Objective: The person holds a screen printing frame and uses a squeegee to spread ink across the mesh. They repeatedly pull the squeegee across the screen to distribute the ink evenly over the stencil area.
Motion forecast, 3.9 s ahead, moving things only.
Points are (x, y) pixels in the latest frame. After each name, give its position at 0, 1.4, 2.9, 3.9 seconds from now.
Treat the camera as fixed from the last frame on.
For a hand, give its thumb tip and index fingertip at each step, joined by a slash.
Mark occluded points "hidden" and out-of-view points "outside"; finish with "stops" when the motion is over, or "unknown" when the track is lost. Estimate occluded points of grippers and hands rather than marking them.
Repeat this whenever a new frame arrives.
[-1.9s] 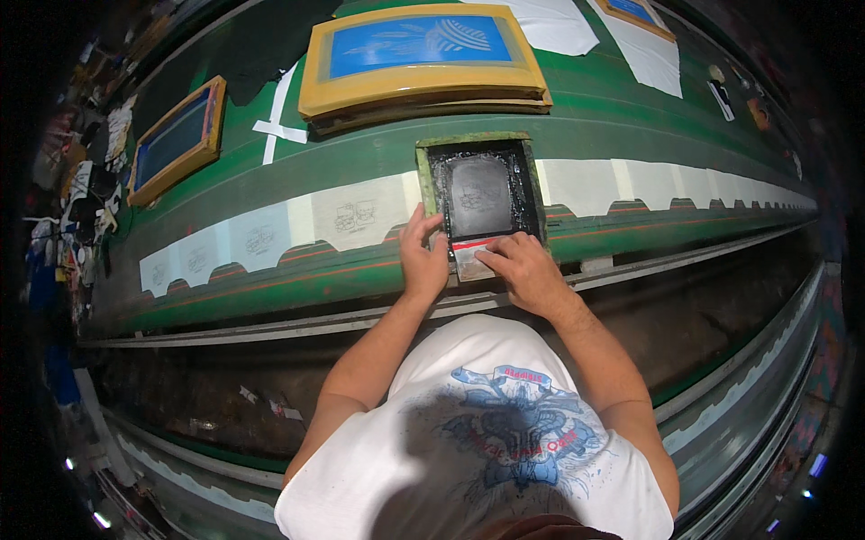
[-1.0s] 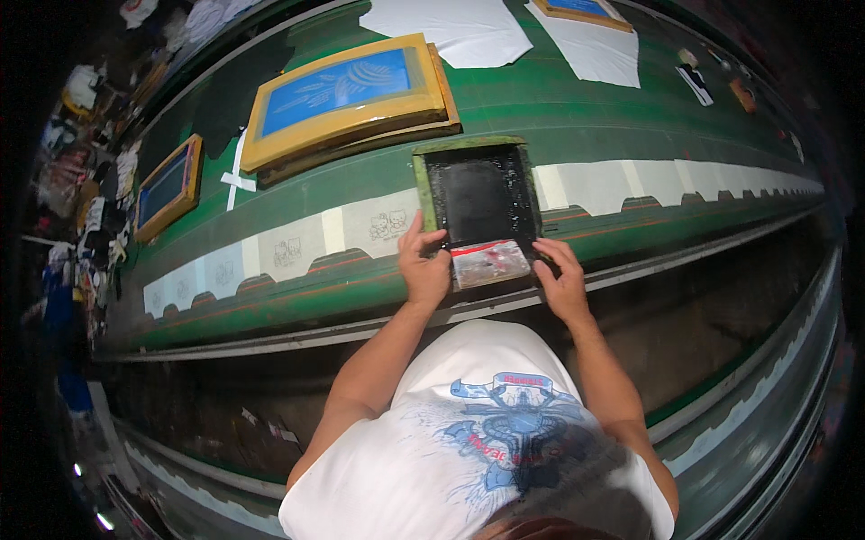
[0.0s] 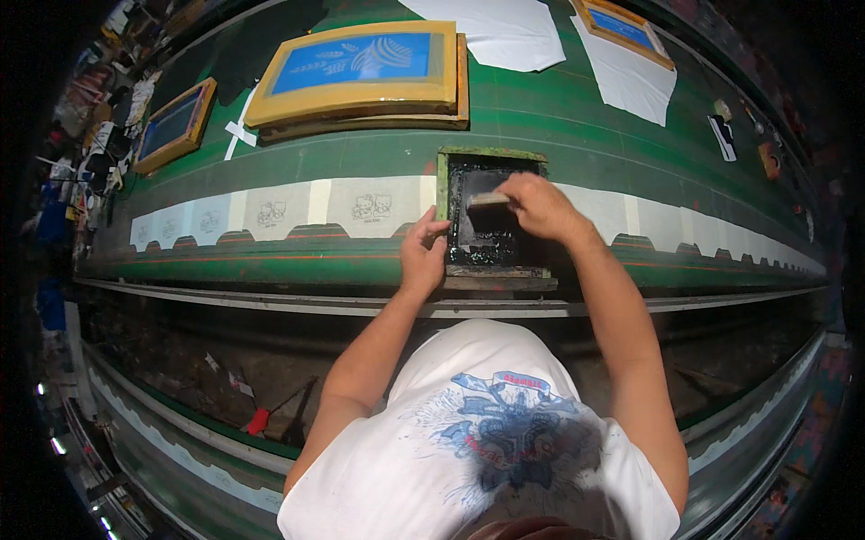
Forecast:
small green-edged printing screen with black ink: (495, 219) (518, 213) (588, 225) (593, 224)
small squeegee with red stripe: (495, 201) (518, 272) (592, 192) (598, 275)
left hand: (444, 240)/(446, 224) (471, 250)/(479, 232) (548, 256)/(555, 246) (545, 258)/(551, 250)
right hand: (513, 205)/(503, 199) (564, 282)/(567, 264) (609, 201)/(595, 188) (614, 287)/(618, 264)

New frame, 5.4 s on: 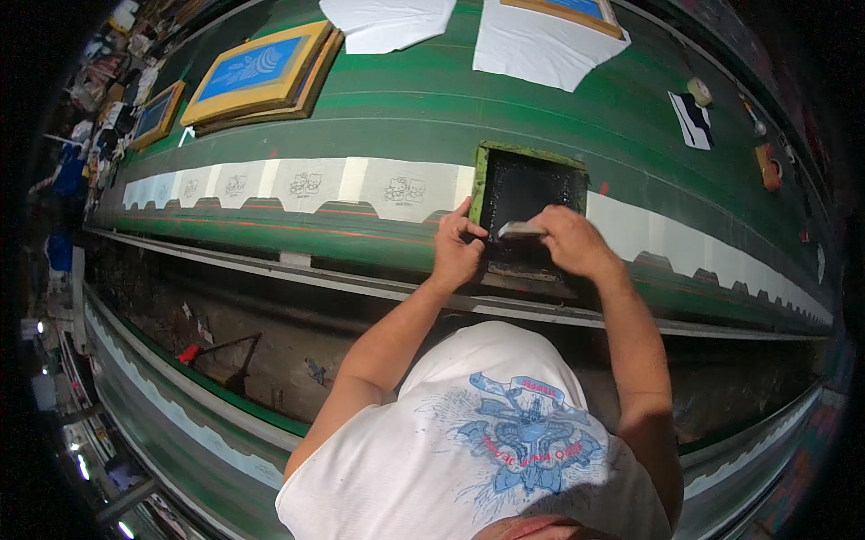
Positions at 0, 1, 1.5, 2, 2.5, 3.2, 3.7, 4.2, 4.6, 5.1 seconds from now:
small green-edged printing screen with black ink: (530, 213) (527, 215) (572, 221) (617, 235) (616, 233) (617, 233) (619, 238) (656, 243) (680, 255) (676, 252)
small squeegee with red stripe: (527, 231) (520, 268) (566, 278) (618, 286) (618, 274) (618, 242) (614, 286) (650, 295) (680, 300) (681, 279)
left hand: (476, 244)/(479, 237) (478, 247)/(482, 241) (518, 251)/(525, 244) (564, 260)/(569, 252) (569, 260)/(573, 255) (573, 265)/(578, 263) (568, 263)/(573, 258) (615, 273)/(623, 268) (639, 277)/(645, 273) (641, 277)/(645, 272)
right hand: (546, 238)/(533, 226) (529, 293)/(525, 265) (600, 295)/(606, 278) (630, 306)/(636, 287) (634, 281)/(623, 269) (633, 255)/(617, 235) (618, 304)/(616, 281) (675, 304)/(677, 289) (690, 314)/(695, 298) (697, 279)/(688, 270)

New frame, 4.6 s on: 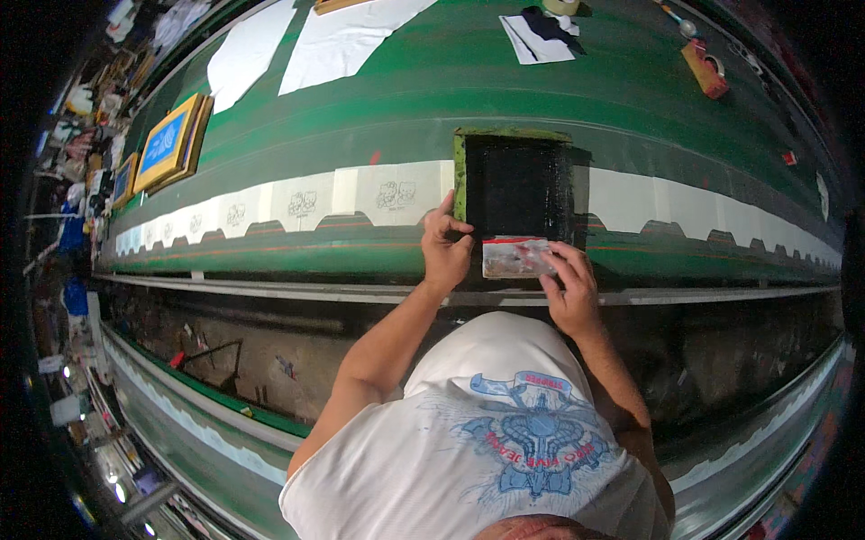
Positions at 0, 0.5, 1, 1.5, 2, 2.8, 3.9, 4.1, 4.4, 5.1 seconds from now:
small green-edged printing screen with black ink: (514, 198) (521, 197) (521, 201) (520, 200) (534, 197) (615, 206) (623, 205) (623, 205) (620, 203) (691, 215)
small squeegee with red stripe: (516, 258) (517, 230) (517, 181) (515, 257) (539, 260) (619, 259) (622, 242) (623, 258) (625, 260) (694, 262)
left hand: (466, 238)/(466, 233) (472, 237)/(472, 231) (479, 239)/(477, 234) (479, 241)/(478, 237) (487, 241)/(489, 233) (573, 241)/(576, 234) (585, 247)/(588, 242) (583, 246)/(586, 241) (576, 246)/(582, 237) (656, 247)/(661, 241)
right hand: (544, 276)/(545, 252) (546, 226)/(527, 217) (547, 188)/(519, 173) (529, 274)/(514, 251) (583, 267)/(587, 250) (629, 277)/(629, 255) (643, 252)/(626, 235) (638, 273)/(626, 252) (648, 273)/(654, 251) (708, 280)/(713, 263)

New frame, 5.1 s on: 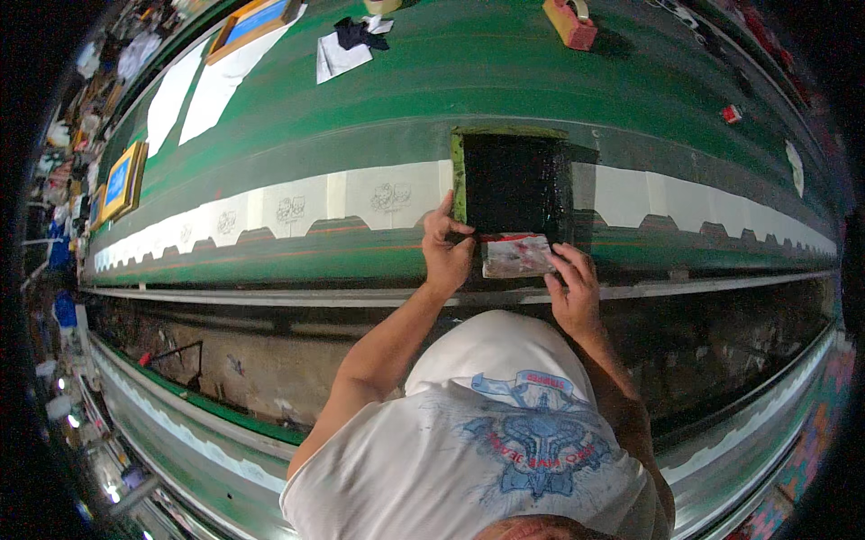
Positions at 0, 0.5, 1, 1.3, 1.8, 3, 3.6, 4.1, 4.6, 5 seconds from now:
small green-edged printing screen with black ink: (511, 197) (523, 196) (525, 199) (519, 194) (519, 199) (615, 202) (620, 206) (620, 199) (636, 200) (681, 209)
small squeegee with red stripe: (516, 255) (520, 245) (518, 163) (517, 223) (516, 256) (619, 253) (619, 163) (624, 246) (641, 258) (685, 256)
left hand: (467, 241)/(466, 233) (476, 241)/(475, 233) (483, 243)/(481, 236) (484, 246)/(482, 239) (478, 243)/(477, 235) (575, 239)/(579, 228) (583, 240)/(587, 234) (585, 244)/(589, 236) (597, 239)/(605, 232) (645, 241)/(653, 233)
right hand: (545, 277)/(548, 255) (542, 248)/(525, 234) (547, 170)/(522, 154) (546, 233)/(521, 215) (536, 272)/(532, 246) (628, 270)/(622, 250) (638, 171)/(620, 157) (640, 255)/(623, 238) (657, 269)/(651, 252) (697, 269)/(693, 253)

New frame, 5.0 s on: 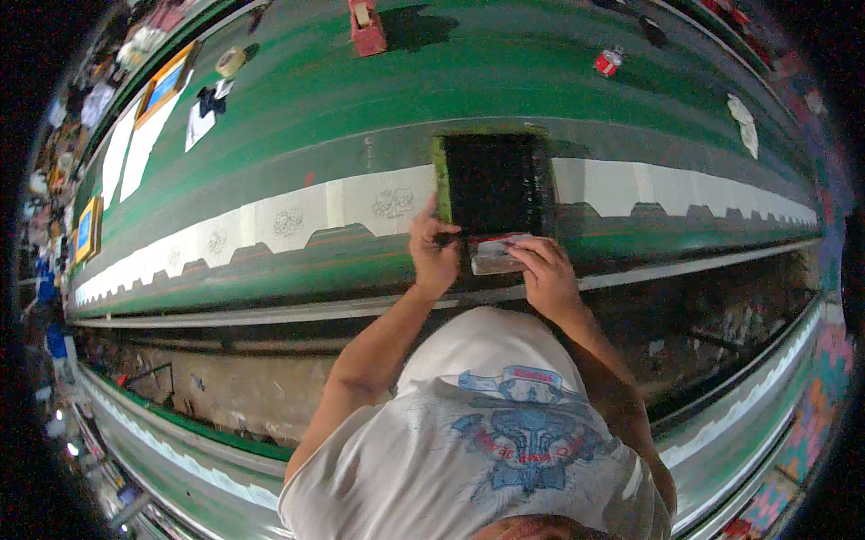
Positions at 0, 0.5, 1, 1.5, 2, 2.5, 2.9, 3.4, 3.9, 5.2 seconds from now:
small green-edged printing screen with black ink: (493, 196) (509, 198) (510, 200) (509, 195) (537, 187) (606, 193) (604, 192) (605, 196) (585, 195) (671, 202)
small squeegee with red stripe: (500, 254) (515, 243) (505, 156) (513, 247) (544, 252) (616, 246) (619, 241) (609, 197) (589, 191) (677, 247)
left hand: (452, 243)/(453, 232) (469, 242)/(468, 232) (465, 237)/(465, 220) (468, 238)/(466, 216) (492, 238)/(500, 223) (565, 234)/(572, 223) (571, 230)/(574, 220) (567, 231)/(571, 224) (553, 230)/(551, 225) (635, 231)/(644, 223)
right hand: (528, 268)/(512, 248) (539, 244)/(520, 233) (531, 161)/(507, 148) (536, 256)/(514, 238) (569, 263)/(556, 247) (632, 263)/(623, 246) (634, 248)/(621, 236) (624, 198)/(611, 193) (602, 202)/(589, 187) (686, 259)/(683, 245)

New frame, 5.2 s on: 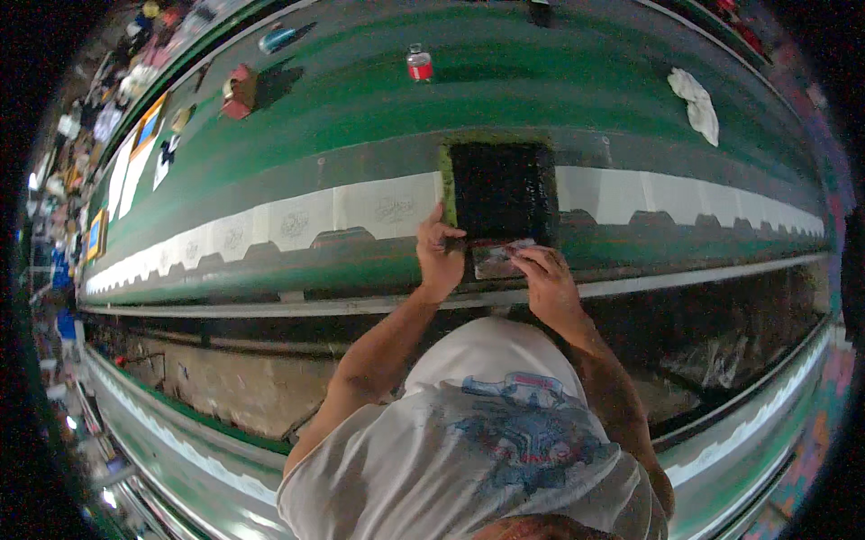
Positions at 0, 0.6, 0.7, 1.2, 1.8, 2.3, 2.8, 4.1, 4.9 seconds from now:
small green-edged printing screen with black ink: (499, 204) (508, 192) (505, 192) (512, 201) (508, 194) (521, 190) (598, 192) (602, 201) (611, 194)
small squeegee with red stripe: (503, 261) (513, 242) (513, 226) (497, 158) (509, 239) (528, 247) (609, 240) (601, 194) (614, 244)
left hand: (454, 244)/(456, 234) (465, 236)/(463, 228) (468, 237)/(464, 230) (467, 245)/(471, 237) (468, 243)/(471, 236) (478, 238)/(481, 229) (554, 231)/(556, 220) (558, 226)/(559, 205) (572, 232)/(579, 210)
right hand: (525, 277)/(510, 258) (536, 242)/(518, 233) (536, 222)/(519, 218) (524, 162)/(502, 149) (534, 249)/(510, 229) (556, 261)/(542, 241) (632, 253)/(625, 236) (622, 204)/(601, 187) (649, 243)/(651, 226)

